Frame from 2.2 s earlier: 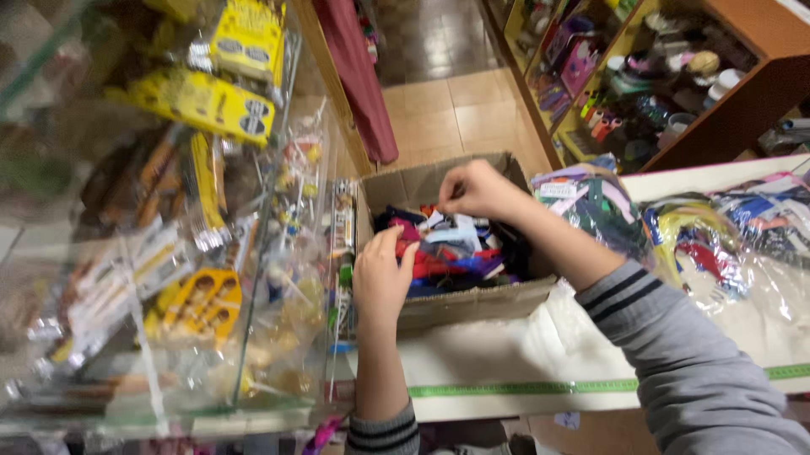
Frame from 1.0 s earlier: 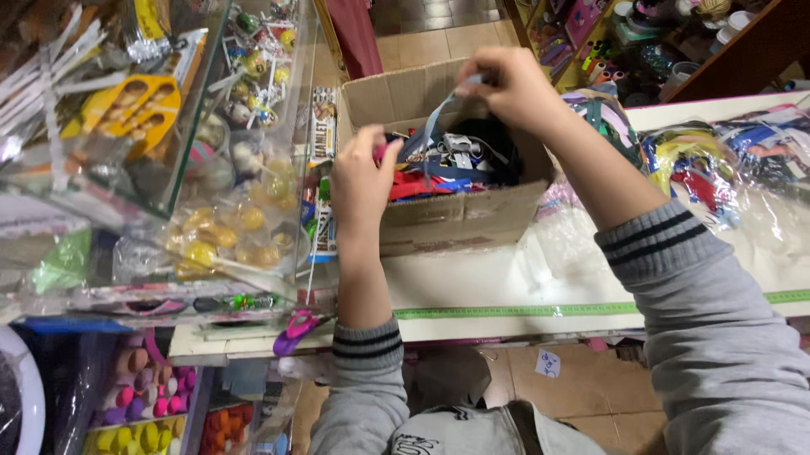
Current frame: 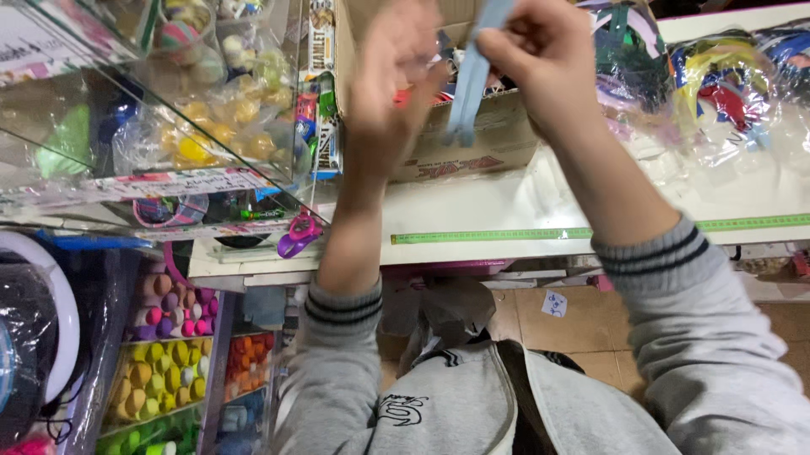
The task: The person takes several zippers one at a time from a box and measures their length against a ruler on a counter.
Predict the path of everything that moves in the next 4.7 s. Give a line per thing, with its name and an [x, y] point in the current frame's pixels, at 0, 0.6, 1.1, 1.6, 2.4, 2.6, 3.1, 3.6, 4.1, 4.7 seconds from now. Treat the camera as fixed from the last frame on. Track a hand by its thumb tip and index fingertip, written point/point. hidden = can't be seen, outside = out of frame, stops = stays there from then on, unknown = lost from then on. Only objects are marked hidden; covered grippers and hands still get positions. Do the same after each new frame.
light blue zipper: [473, 70] [506, 201] [489, 226] [473, 233] [453, 225] [459, 224] [450, 230] [447, 226] [588, 230] [797, 128]
left hand: [446, 64]/[419, 11] [419, 229]/[427, 217] [431, 230]/[421, 225] [426, 243]/[420, 235] [382, 255]/[380, 227] [386, 250]/[390, 229] [386, 252]/[393, 229] [396, 237]/[396, 227] [583, 259]/[586, 256] [768, 190]/[806, 159]
right hand: [477, 39]/[486, 39] [485, 205]/[491, 204] [479, 227]/[482, 222] [423, 245]/[426, 236] [398, 238]/[400, 224] [399, 239]/[402, 224] [493, 226]/[494, 213] [489, 230]/[492, 221] [586, 245]/[599, 240] [758, 156]/[770, 144]

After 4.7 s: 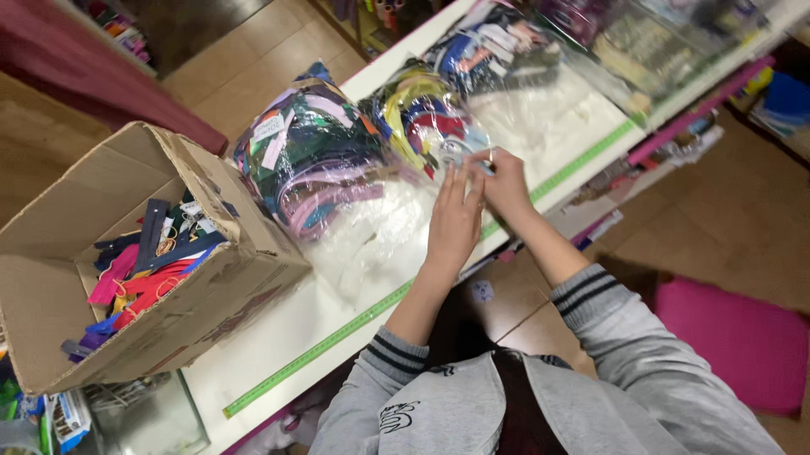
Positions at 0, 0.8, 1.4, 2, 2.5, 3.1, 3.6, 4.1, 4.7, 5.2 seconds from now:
light blue zipper: [470, 144] hidden hidden [428, 165] [428, 165] [428, 165] [428, 165] hidden hidden hidden
slate gray zipper: [152, 230] [152, 230] [152, 230] [131, 253] [105, 242] [92, 211] [108, 386] [237, 391] [239, 413] [245, 394]
left hand: [478, 206]/[481, 175] [492, 232]/[468, 187] [169, 373]/[125, 358] [9, 311]/[12, 305] [6, 317]/[8, 308] outside outside/[20, 440] [223, 452]/[221, 428] outside/[210, 436] [232, 454]/[230, 430]
right hand: [470, 168]/[470, 157] [414, 140]/[409, 125] [445, 256]/[421, 239] [130, 241]/[140, 239] [88, 232]/[68, 225] [71, 206]/outside [44, 400]/[38, 384] [210, 401]/[209, 406] [260, 419]/[240, 431] outside

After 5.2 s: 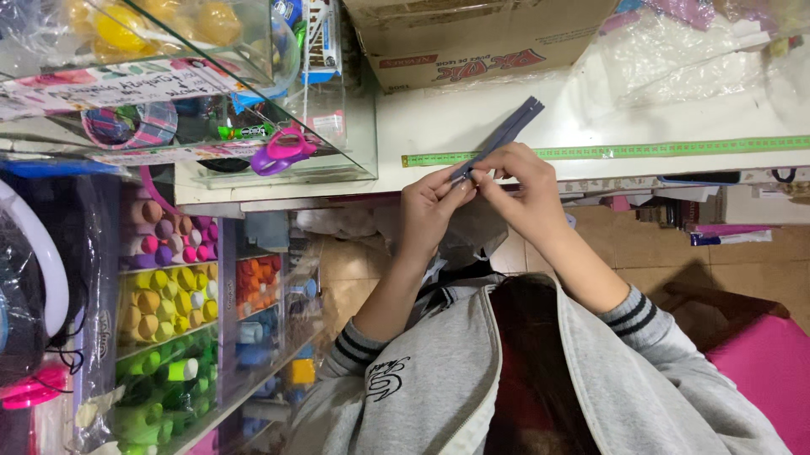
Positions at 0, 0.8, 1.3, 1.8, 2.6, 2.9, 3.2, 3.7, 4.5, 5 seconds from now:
slate gray zipper: [501, 136] [425, 158] [413, 155] [465, 139] [473, 139] [512, 112] [673, 161] outside outside hidden
left hand: [467, 182]/[466, 162] [400, 200]/[376, 171] [401, 174]/[391, 144] [412, 173]/[402, 149] [419, 156]/[410, 139] [450, 123]/[451, 128] [636, 180]/[639, 171] outside [783, 109]/[800, 90] outside
right hand: [474, 175]/[476, 167] [431, 156]/[436, 152] [412, 154]/[416, 148] [536, 113]/[536, 104] [526, 140]/[523, 128] [529, 133]/[533, 133] [661, 174]/[667, 167] outside outside [762, 80]/[718, 90]

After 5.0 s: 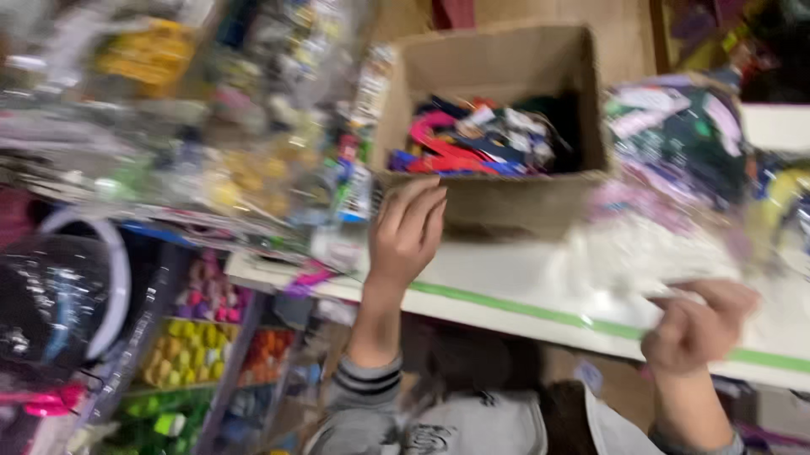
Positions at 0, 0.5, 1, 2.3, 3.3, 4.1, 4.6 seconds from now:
dark navy zipper: hidden hidden [469, 117] [458, 248] [440, 330] [441, 348] [430, 350]
left hand: [439, 200]/[442, 190] [462, 145]/[447, 118] [473, 164]/[447, 117] [392, 244]/[393, 242] [429, 324]/[422, 323] [425, 325]/[420, 323] [406, 326]/[404, 326]
right hand: [681, 302]/[653, 299] [515, 144]/[498, 155] [481, 135]/[471, 141] [529, 249]/[548, 229] [450, 314]/[446, 321] [441, 339]/[438, 336] [422, 342]/[419, 342]

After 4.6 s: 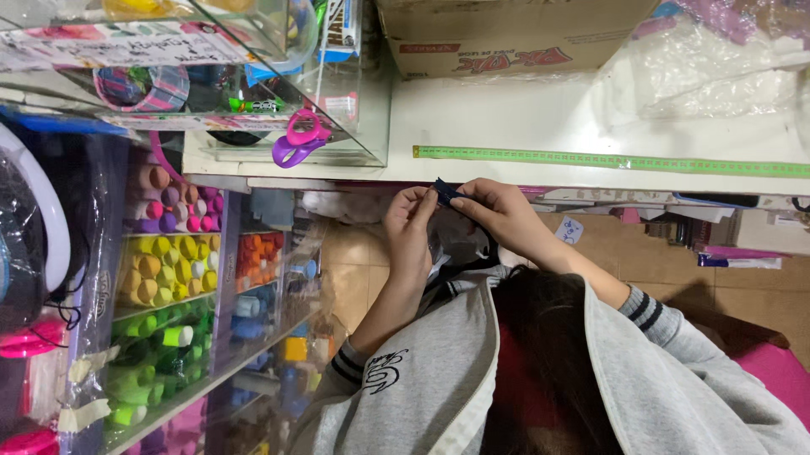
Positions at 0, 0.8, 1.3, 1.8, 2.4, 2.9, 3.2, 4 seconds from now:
dark navy zipper: [466, 212] [465, 142] [452, 137] [476, 142] [480, 140] [479, 138] [480, 137] [679, 168]
left hand: [433, 191]/[429, 192] [408, 170]/[405, 140] [414, 166]/[409, 141] [416, 165]/[414, 142] [419, 165]/[415, 141] [417, 165]/[414, 140] [421, 165]/[416, 139] [656, 207]/[650, 201]
right hand: [457, 204]/[452, 205] [420, 141]/[437, 143] [468, 141]/[494, 145] [661, 214]/[675, 203] [562, 151]/[545, 128] [564, 151]/[548, 132] [553, 147]/[544, 133] [721, 170]/[726, 160]

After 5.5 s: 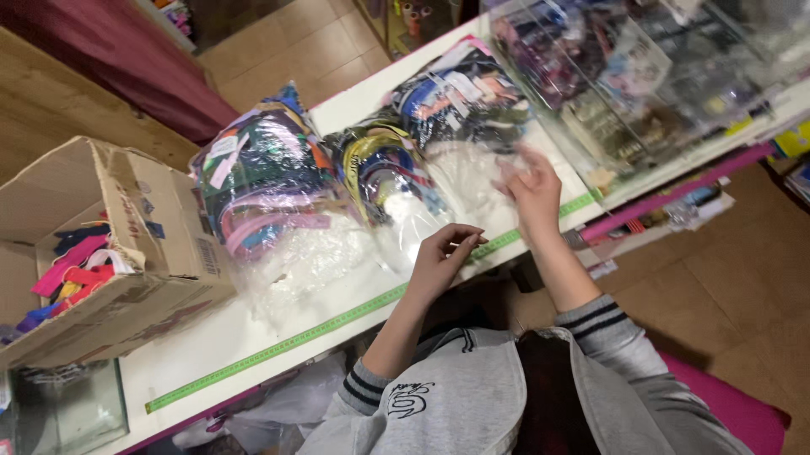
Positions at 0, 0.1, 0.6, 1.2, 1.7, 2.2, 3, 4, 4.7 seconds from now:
red zipper: [86, 279] [86, 279] [86, 279] [86, 279] [86, 279] [86, 279] [86, 279] [52, 284] outside
left hand: [480, 237]/[482, 230] [475, 235]/[478, 229] [423, 291]/[428, 283] outside/[393, 447] outside [32, 443]/[38, 436] outside outside outside
right hand: [505, 173]/[518, 149] [497, 164]/[544, 122] [513, 229]/[517, 216] [440, 355]/[438, 351] [285, 392]/[277, 388] [165, 377]/[154, 381] [101, 224]/[113, 220] [17, 291]/[26, 284] outside

